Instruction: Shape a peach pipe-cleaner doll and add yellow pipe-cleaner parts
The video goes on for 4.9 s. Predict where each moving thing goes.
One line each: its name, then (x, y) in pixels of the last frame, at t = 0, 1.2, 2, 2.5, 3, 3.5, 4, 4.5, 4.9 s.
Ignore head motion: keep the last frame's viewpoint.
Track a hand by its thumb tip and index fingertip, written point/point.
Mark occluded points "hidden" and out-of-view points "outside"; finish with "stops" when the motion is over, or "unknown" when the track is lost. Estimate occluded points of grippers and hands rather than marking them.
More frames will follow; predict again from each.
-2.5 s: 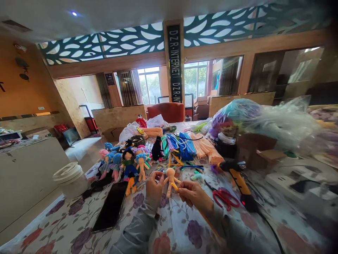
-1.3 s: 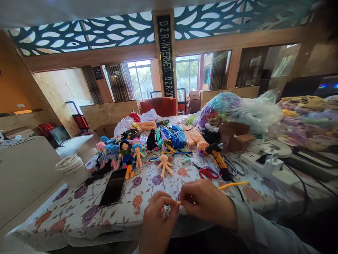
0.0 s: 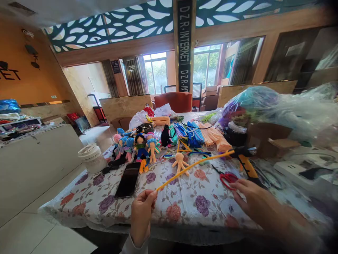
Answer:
long yellow pipe cleaner: (193, 165) (198, 135) (214, 137) (207, 139) (212, 153) (214, 155) (214, 154) (215, 155) (205, 150)
red-handled scissors: (227, 179) (203, 168) (198, 168) (201, 169) (209, 158) (201, 163) (202, 165) (199, 168) (211, 158)
small folded yellow pipe-cleaner piece: hidden hidden hidden hidden (188, 160) (188, 159) (190, 162) (195, 167) (191, 163)
left hand: (157, 191)/(156, 198) (183, 154)/(182, 160) (189, 158)/(187, 163) (190, 160)/(186, 165) (189, 156)/(189, 161) (189, 156)/(190, 162) (193, 160)/(191, 165) (197, 166)/(196, 170) (194, 162)/(192, 166)
right hand: (232, 192)/(228, 189) (195, 164)/(195, 172) (190, 166)/(195, 170) (192, 168)/(197, 172) (202, 157)/(202, 157) (203, 166)/(198, 161) (204, 167)/(197, 160) (202, 170)/(196, 164) (203, 157)/(204, 153)

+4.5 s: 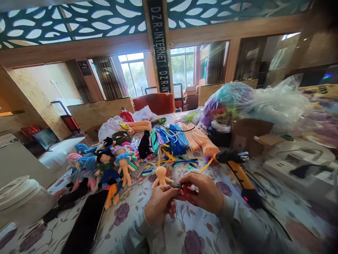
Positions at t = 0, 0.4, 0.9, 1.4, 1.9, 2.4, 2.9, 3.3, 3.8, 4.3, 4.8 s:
long yellow pipe cleaner: (203, 169) (190, 164) (189, 162) (185, 157) (181, 159) (187, 158) (186, 156) (191, 153) (191, 157) (193, 161) (192, 166)
red-handled scissors: (186, 190) (198, 174) (194, 179) (194, 179) (193, 183) (195, 179) (194, 179) (198, 178) (195, 194) stops
small folded yellow pipe-cleaner piece: (180, 190) (175, 185) (184, 191) (184, 190) (184, 192) (184, 192) (183, 189) (171, 182) (173, 184) (175, 187) (176, 189)
left hand: (182, 189)/(181, 194) (178, 183)/(176, 189) (184, 188)/(185, 195) (185, 189)/(187, 196) (187, 192)/(189, 199) (184, 187)/(187, 193) (187, 190)/(188, 195) (175, 184)/(174, 187) (176, 186)/(174, 191) (180, 189)/(176, 195) (181, 189)/(177, 196)
right hand: (190, 191)/(180, 185) (189, 175)/(189, 167) (183, 184)/(187, 176) (183, 185)/(187, 176) (183, 189)/(187, 179) (185, 183)/(188, 175) (183, 184)/(188, 176) (191, 174)/(190, 184) (185, 197)/(187, 202) stops

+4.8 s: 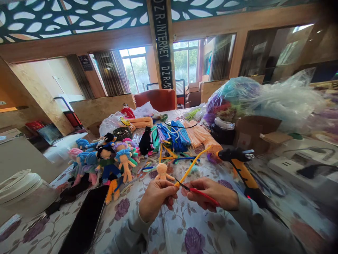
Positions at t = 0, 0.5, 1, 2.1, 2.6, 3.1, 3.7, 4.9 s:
long yellow pipe cleaner: (193, 163) (194, 168) (195, 167) (199, 164) (186, 163) (193, 153) (188, 156) (189, 155)
red-handled scissors: (196, 192) (197, 195) (190, 179) (188, 183) (193, 174) (195, 174) (192, 178) (193, 179)
small folded yellow pipe-cleaner piece: (176, 186) (178, 187) (172, 180) (178, 185) (174, 179) (181, 183) (181, 186) (183, 188)
left hand: (182, 186)/(178, 193) (182, 190)/(178, 195) (176, 181)/(173, 184) (183, 187)/(179, 190) (178, 180)/(174, 183) (185, 186)/(184, 192) (187, 190)/(186, 196) (189, 192)/(191, 199)
right hand: (185, 195)/(189, 199) (186, 200)/(191, 201) (191, 181)/(185, 175) (193, 182)/(183, 176) (184, 177)/(187, 170) (185, 179)/(189, 170) (182, 185)/(184, 174) (183, 185)/(185, 174)

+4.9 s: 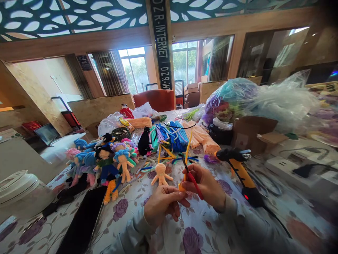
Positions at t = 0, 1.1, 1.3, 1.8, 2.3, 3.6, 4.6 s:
long yellow pipe cleaner: (187, 155) (181, 155) (180, 154) (181, 152) (182, 150) (189, 164) (195, 174)
red-handled scissors: (191, 179) (191, 178) (191, 179) (192, 178) (191, 178) (196, 197) (201, 202)
small folded yellow pipe-cleaner piece: (182, 188) (183, 192) (183, 190) (180, 186) (179, 186) (174, 191) (180, 196)
left hand: (187, 192)/(189, 198) (184, 186)/(188, 196) (187, 189)/(189, 197) (187, 188)/(187, 196) (186, 188)/(187, 198) (180, 197)/(177, 204) (184, 202)/(183, 211)
right hand: (181, 184)/(184, 174) (181, 184)/(184, 175) (181, 184)/(184, 175) (181, 185)/(184, 175) (181, 183)/(184, 174) (184, 203)/(190, 205) (189, 208)/(202, 210)

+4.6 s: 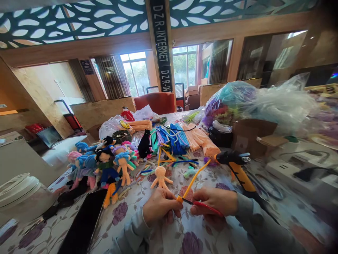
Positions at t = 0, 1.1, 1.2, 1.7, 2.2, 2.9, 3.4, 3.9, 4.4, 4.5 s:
long yellow pipe cleaner: (194, 177) (196, 175) (196, 176) (196, 175) (192, 165) (188, 164) (184, 163) (185, 155) stops
red-handled scissors: (201, 206) (190, 183) (189, 184) (189, 183) (187, 188) (186, 189) (192, 180) stops
small folded yellow pipe-cleaner piece: (180, 200) (168, 182) (168, 183) (170, 185) (179, 192) (180, 193) (177, 188) stops
left hand: (184, 206)/(183, 216) (173, 187)/(171, 194) (174, 187)/(172, 194) (178, 189)/(175, 196) (183, 195)/(182, 198) (184, 199)/(183, 201) (183, 192)/(182, 198) (183, 192)/(186, 197) stops
right hand: (189, 212)/(202, 214) (192, 187)/(186, 181) (192, 188)/(184, 182) (195, 185)/(185, 179) (191, 184)/(182, 183) (190, 183)/(182, 181) (182, 186)/(185, 176) stops

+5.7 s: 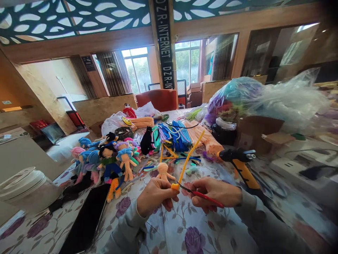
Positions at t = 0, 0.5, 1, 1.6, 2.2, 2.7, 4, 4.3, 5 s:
long yellow pipe cleaner: (189, 155) (193, 163) (193, 162) (197, 173) (196, 174) (202, 173) (203, 163) (202, 162) (187, 161)
red-handled scissors: (198, 194) (198, 197) (198, 197) (200, 200) (199, 177) (192, 177) (191, 189) (190, 189) (194, 180)
small folded yellow pipe-cleaner piece: (175, 187) (177, 191) (178, 191) (180, 194) (172, 182) (170, 179) (178, 189) (178, 189) (177, 185)
left hand: (182, 191)/(178, 200) (183, 197)/(180, 204) (183, 196)/(180, 204) (185, 200)/(182, 209) (178, 186)/(175, 193) (175, 183)/(174, 187) (186, 192)/(183, 199) (187, 194)/(183, 201) (184, 191)/(183, 193)
right hand: (189, 203)/(192, 201) (189, 205)/(193, 204) (189, 205)/(194, 204) (192, 208)/(200, 207) (193, 182)/(192, 177) (195, 180)/(190, 176) (193, 184)/(185, 186) (192, 184)/(185, 185) (185, 182)/(188, 175)

